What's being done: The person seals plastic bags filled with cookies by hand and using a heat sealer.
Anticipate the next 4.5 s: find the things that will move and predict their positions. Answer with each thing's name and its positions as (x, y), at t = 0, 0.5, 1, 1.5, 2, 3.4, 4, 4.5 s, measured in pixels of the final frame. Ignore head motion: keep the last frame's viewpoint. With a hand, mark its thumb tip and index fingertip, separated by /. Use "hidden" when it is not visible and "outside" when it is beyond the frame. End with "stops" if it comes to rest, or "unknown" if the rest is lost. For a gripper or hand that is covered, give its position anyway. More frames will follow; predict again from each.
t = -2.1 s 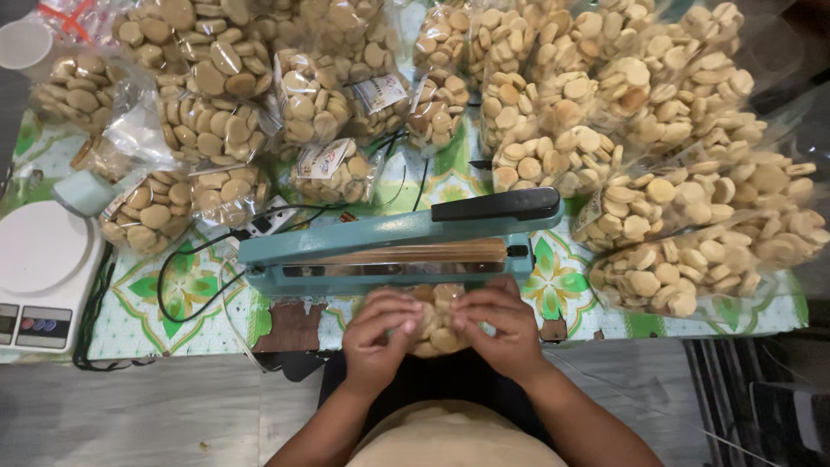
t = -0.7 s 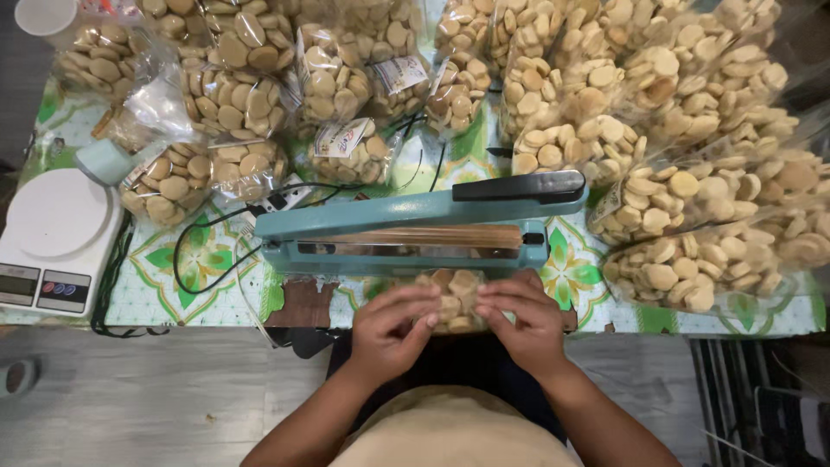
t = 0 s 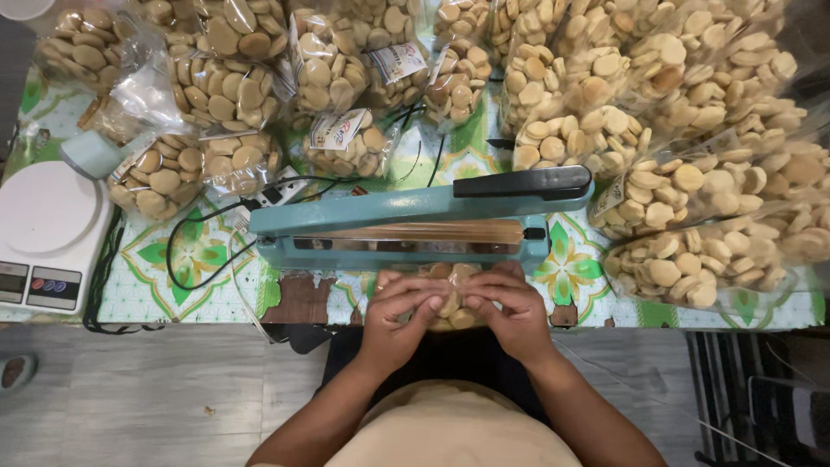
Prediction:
teal heat sealer: (412, 233) (412, 233) (412, 233) (427, 230) (417, 242) (407, 251) stops
clear bag of cookies: (450, 297) (449, 300) (446, 302) (462, 319) (462, 337) (457, 325) stops
left hand: (439, 302)/(445, 293) (450, 307)/(421, 275) (439, 292)/(408, 230) (430, 231)/(376, 211) (419, 336)/(409, 255) (434, 316)/(445, 291) stops
right hand: (467, 304)/(466, 293) (466, 301)/(488, 271) (458, 309)/(456, 299) (475, 328)/(480, 321) (484, 348)/(488, 339) (441, 226)/(472, 233) (448, 229)/(469, 235) (443, 236)/(450, 233)

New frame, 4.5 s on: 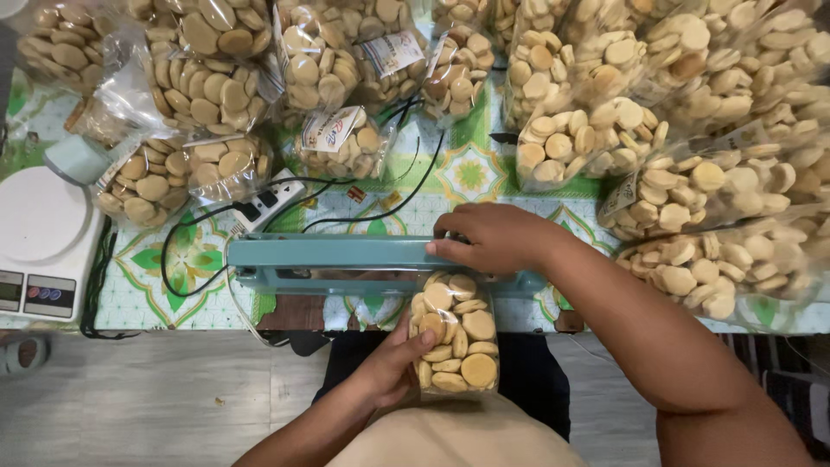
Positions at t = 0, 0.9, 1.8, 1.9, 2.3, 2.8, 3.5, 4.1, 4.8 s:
teal heat sealer: (396, 263) (393, 263) (393, 264) (393, 263) (393, 261) (399, 260) (394, 261) (428, 260) (428, 260)
clear bag of cookies: (455, 333) (454, 336) (454, 336) (453, 335) (453, 335) (453, 336) (449, 334) (324, 251) outside
left hand: (430, 331)/(437, 294) (430, 331)/(438, 296) (429, 330)/(436, 296) (429, 329)/(436, 297) (430, 327)/(439, 298) (430, 328)/(438, 297) (425, 328)/(436, 301) (350, 292)/(283, 182) (385, 70)/outside
right hand: (432, 249)/(442, 243) (428, 254)/(429, 234) (427, 253)/(429, 234) (428, 253)/(429, 234) (429, 254)/(431, 234) (555, 316)/(516, 237) (520, 301)/(485, 264) (524, 319)/(548, 293) (577, 195)/(585, 146)

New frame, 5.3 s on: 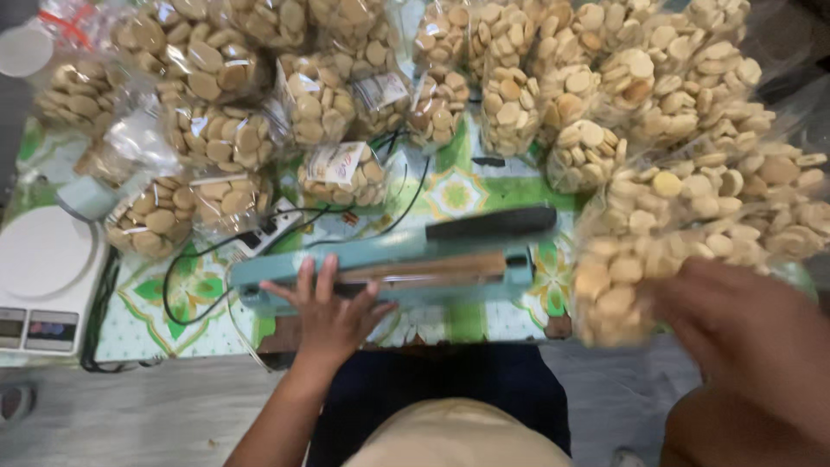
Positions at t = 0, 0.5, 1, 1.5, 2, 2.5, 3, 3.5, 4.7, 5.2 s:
clear bag of cookies: (615, 288) (442, 323) (431, 331) (436, 332) (432, 323) (412, 333) (397, 337) (391, 338) (388, 337) (395, 342)
left hand: (398, 304)/(375, 280) (458, 371)/(400, 322) (401, 364)/(392, 295) (417, 308)/(420, 302) (404, 302)/(407, 295) (422, 346)/(421, 328) (375, 335)/(383, 324) (370, 329)/(377, 327) (369, 345)/(381, 332) (378, 358)/(375, 356)
right hand: (640, 315)/(624, 288) (447, 400)/(449, 368) (434, 401)/(457, 293) (450, 377)/(430, 372) (439, 366)/(416, 360) (425, 349)/(406, 341) (425, 317)/(412, 295) (414, 307)/(410, 302) (419, 349)/(405, 318) (425, 355)/(425, 346)

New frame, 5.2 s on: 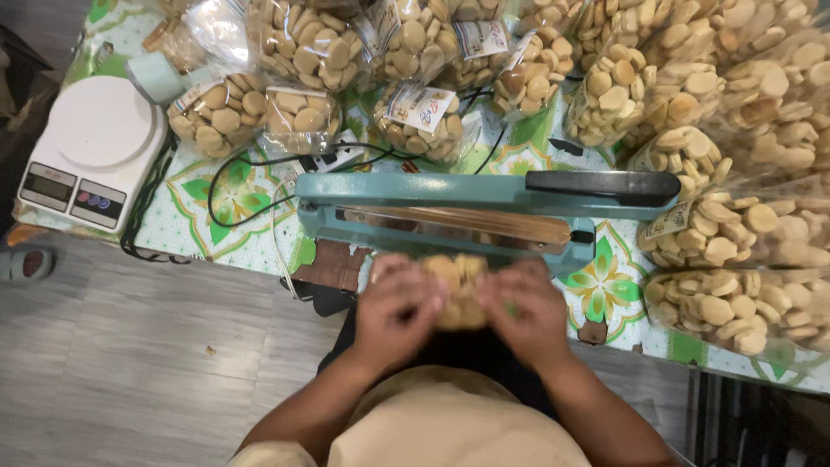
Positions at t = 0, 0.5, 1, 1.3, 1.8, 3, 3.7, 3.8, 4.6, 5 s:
clear bag of cookies: (456, 292) (454, 319) (454, 293) (451, 290) (454, 296) (463, 295) (475, 292) stops
left hand: (439, 302)/(438, 299) (435, 311)/(441, 308) (447, 308)/(445, 291) (448, 298)/(444, 288) (456, 301)/(435, 271) (451, 307)/(455, 284) (457, 300)/(459, 266) (460, 295)/(461, 261) stops
right hand: (478, 314)/(479, 306) (490, 308)/(489, 305) (470, 301)/(470, 288) (470, 294)/(482, 284) (467, 311)/(477, 287) (468, 302)/(468, 295) (477, 222)/(488, 208) (479, 220)/(485, 208) (513, 212)/(532, 206) (506, 215)/(523, 213)

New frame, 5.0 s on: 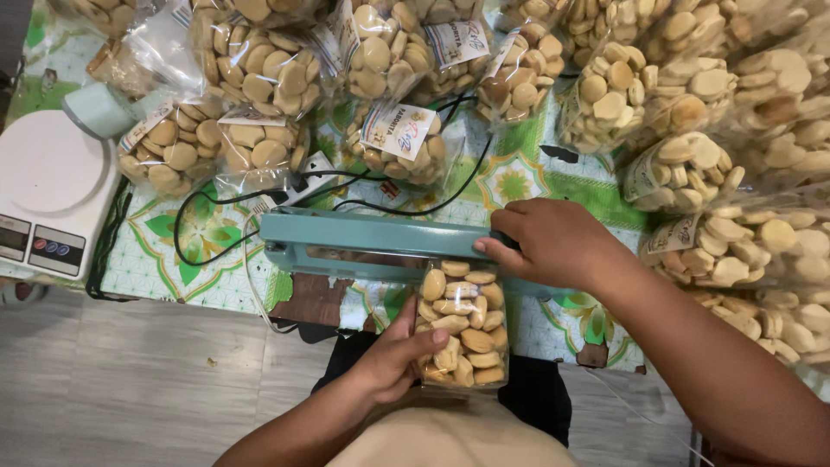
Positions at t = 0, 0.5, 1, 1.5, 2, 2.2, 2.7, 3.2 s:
right hand: (485, 246)/(505, 239) (475, 246)/(483, 227) (472, 242)/(476, 231) (472, 246)/(475, 233) (472, 246)/(474, 227) (473, 245)/(474, 230) (474, 243)/(474, 229) (499, 258)/(506, 225)

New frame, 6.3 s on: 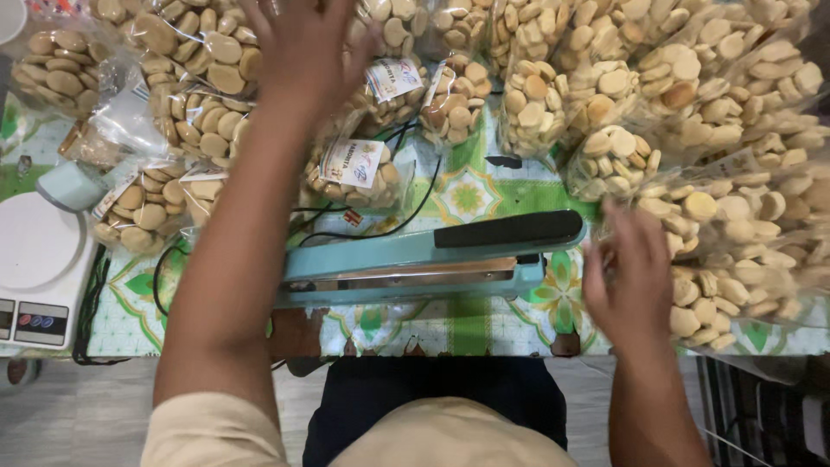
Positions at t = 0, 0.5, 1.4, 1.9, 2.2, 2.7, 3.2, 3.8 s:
teal heat sealer: (409, 263) (395, 252) (393, 260) stops
clear bag of cookies: (533, 106) (526, 99) (407, 336) (422, 349) (423, 329) (418, 329) (418, 329) (422, 338)
right hand: (587, 247)/(599, 208) (548, 94)/(544, 84) (404, 448)/(399, 390) (448, 437)/(462, 301) (424, 399)/(452, 273) (447, 361)/(424, 358) (427, 363)/(406, 364) (445, 328)/(437, 297)

